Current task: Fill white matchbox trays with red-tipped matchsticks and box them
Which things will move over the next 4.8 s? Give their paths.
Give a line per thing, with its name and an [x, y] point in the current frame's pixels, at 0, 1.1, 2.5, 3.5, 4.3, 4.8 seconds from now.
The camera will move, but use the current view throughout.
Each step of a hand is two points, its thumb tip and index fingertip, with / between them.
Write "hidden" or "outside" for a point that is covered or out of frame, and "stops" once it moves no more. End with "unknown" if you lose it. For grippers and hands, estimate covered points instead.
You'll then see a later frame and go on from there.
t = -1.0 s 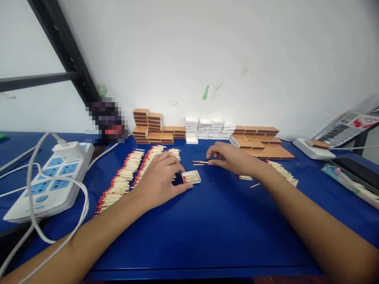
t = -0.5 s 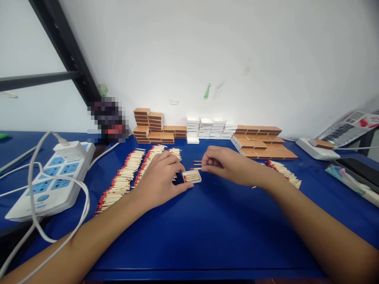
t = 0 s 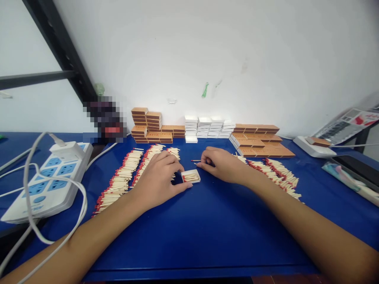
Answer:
white matchbox tray: [191, 177] [191, 177] [191, 177] [193, 179] [202, 192] [202, 192]
red-tipped matchstick: [196, 160] [195, 161] [190, 175] hidden hidden hidden
red-tipped matchstick: [254, 185] [254, 185] [254, 185] [254, 185] [249, 181] [247, 179]
left hand: [191, 185]/[184, 174] [192, 185]/[184, 175] [193, 186]/[184, 176] [194, 189]/[186, 178] [203, 209]/[194, 189] [202, 204]/[193, 189]
right hand: [199, 164]/[205, 166] [198, 160]/[201, 162] [195, 173]/[193, 174] [220, 148]/[222, 150] [250, 183]/[255, 187] [246, 181]/[253, 183]

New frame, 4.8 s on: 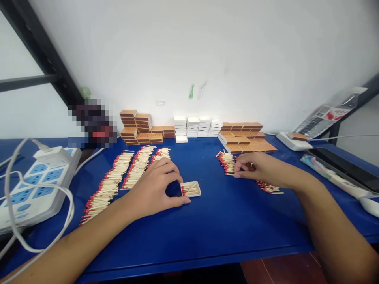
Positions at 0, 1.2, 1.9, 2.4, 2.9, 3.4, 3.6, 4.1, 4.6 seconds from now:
red-tipped matchstick: hidden hidden hidden hidden hidden [229, 173] [228, 173] [206, 179] hidden

